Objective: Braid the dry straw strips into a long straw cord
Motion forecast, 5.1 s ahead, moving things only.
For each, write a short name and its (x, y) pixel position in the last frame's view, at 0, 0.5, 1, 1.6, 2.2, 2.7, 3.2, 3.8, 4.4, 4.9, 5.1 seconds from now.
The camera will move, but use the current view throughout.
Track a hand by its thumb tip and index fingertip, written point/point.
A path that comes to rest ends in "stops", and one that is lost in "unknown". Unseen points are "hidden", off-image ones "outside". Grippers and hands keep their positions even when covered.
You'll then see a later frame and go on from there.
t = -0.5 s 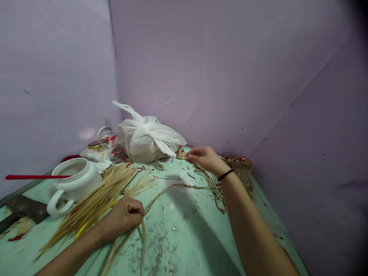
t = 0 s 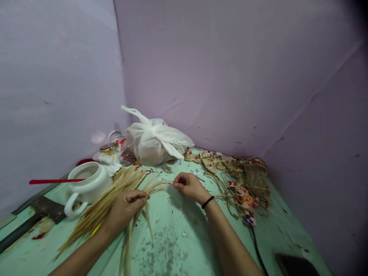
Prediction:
braided straw cord: (156, 186) (181, 183) (183, 181) (182, 183) (189, 182) (185, 183) (191, 186) (183, 188) (184, 186) (189, 171) (188, 166)
left hand: (146, 201)/(149, 203) (179, 200)/(180, 196) (178, 189)/(177, 190) (178, 183)/(180, 187) (184, 189)/(184, 194) (183, 186)/(183, 192) (186, 199)/(185, 202) (178, 182)/(180, 186) (185, 185)/(185, 187) (187, 170)/(189, 173) (184, 165)/(185, 168)
right hand: (175, 186)/(174, 187) (180, 183)/(182, 186) (186, 180)/(186, 182) (185, 181)/(184, 183) (191, 181)/(188, 175) (189, 183)/(189, 179) (192, 176)/(192, 180) (183, 185)/(190, 181) (189, 182)/(188, 182) (192, 168)/(191, 166) (192, 164)/(190, 163)

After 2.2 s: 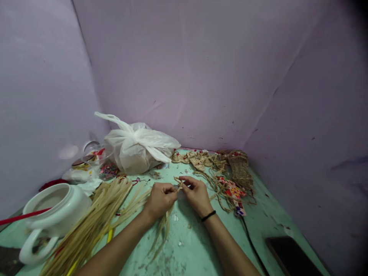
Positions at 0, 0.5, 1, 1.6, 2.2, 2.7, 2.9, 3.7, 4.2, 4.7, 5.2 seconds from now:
braided straw cord: (179, 186) (175, 188) (181, 190) (173, 194) (175, 191) (179, 174) (177, 168) (179, 171) (179, 174) (178, 174) (177, 177)
left hand: (174, 195)/(176, 201) (173, 192)/(174, 198) (178, 206)/(178, 208) (168, 189)/(171, 192) (175, 191)/(176, 193) (176, 174)/(178, 176) (172, 169)/(174, 171) (174, 170)/(174, 170) (174, 173)/(174, 174) (175, 179)/(175, 179) (175, 177)/(175, 177)
right hand: (181, 184)/(178, 179) (180, 188)/(179, 183) (181, 180)/(182, 183) (173, 192)/(180, 185) (179, 186)/(178, 186) (181, 170)/(180, 169) (181, 166)/(179, 166) (179, 167)/(177, 168) (184, 175)/(182, 173) (184, 176)/(180, 176) (189, 179)/(185, 179)

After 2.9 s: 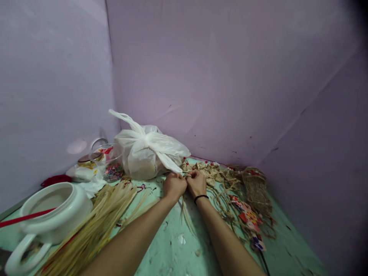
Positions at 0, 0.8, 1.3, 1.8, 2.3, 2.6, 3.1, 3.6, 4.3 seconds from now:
braided straw cord: (185, 179) (187, 181) (188, 185) (186, 185) (185, 189) (186, 191) (185, 186) stops
left hand: (181, 178)/(182, 181) (183, 180)/(181, 180) (183, 183)/(182, 184) (183, 191)/(183, 191) (184, 188)/(184, 189) (188, 187)/(184, 185) unknown
right hand: (190, 177)/(188, 176) (187, 177)/(185, 178) (193, 188)/(191, 184) (193, 188)/(188, 188) (199, 194)/(195, 192) (201, 180)/(197, 179) (197, 189)/(191, 186) (186, 187)/(185, 189) (186, 187)/(189, 187)

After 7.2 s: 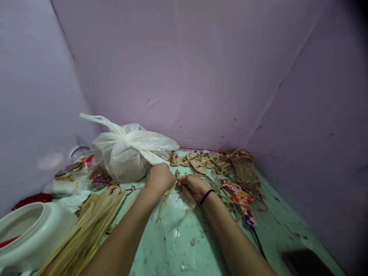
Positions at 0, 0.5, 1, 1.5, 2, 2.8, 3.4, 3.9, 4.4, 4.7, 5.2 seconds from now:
left hand: (173, 179)/(171, 180) (179, 184)/(177, 186) (178, 184)/(173, 183) (176, 183)/(170, 183) (175, 186)/(173, 186) (179, 185)/(178, 189) (179, 185)/(173, 184) (175, 185)/(172, 184) (171, 188)/(172, 190) (154, 188)/(156, 190) (147, 195)/(149, 196)
right hand: (180, 184)/(180, 184) (182, 186)/(180, 187) (179, 186)/(178, 190) (176, 184)/(177, 188) (178, 185)/(179, 185) (179, 186)/(178, 187) stops

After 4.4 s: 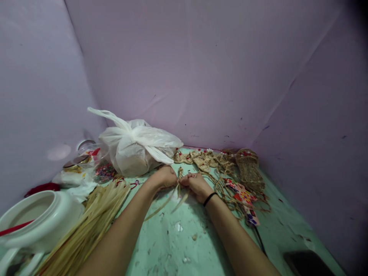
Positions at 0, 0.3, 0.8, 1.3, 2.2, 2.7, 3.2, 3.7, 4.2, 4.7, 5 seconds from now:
left hand: (174, 184)/(175, 186) (158, 184)/(159, 185) (150, 190)/(153, 191) (154, 189)/(157, 192) (177, 184)/(177, 187) (181, 184)/(180, 186) (190, 181)/(182, 186) (183, 183)/(179, 186) (180, 184)/(175, 181) (179, 182)/(172, 181) (177, 182)/(172, 182)

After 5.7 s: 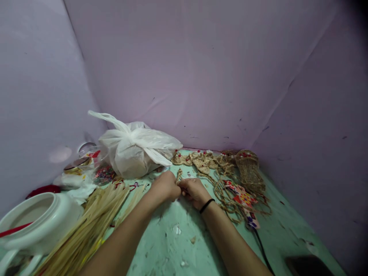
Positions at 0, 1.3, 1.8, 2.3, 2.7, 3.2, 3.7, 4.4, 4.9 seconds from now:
right hand: (179, 186)/(181, 189) (182, 191)/(181, 196) (183, 193)/(180, 199) (180, 189)/(181, 192) (181, 190)/(182, 190) (181, 191)/(180, 190) (183, 192)/(184, 194) (182, 189)/(181, 190) (179, 193)/(179, 195)

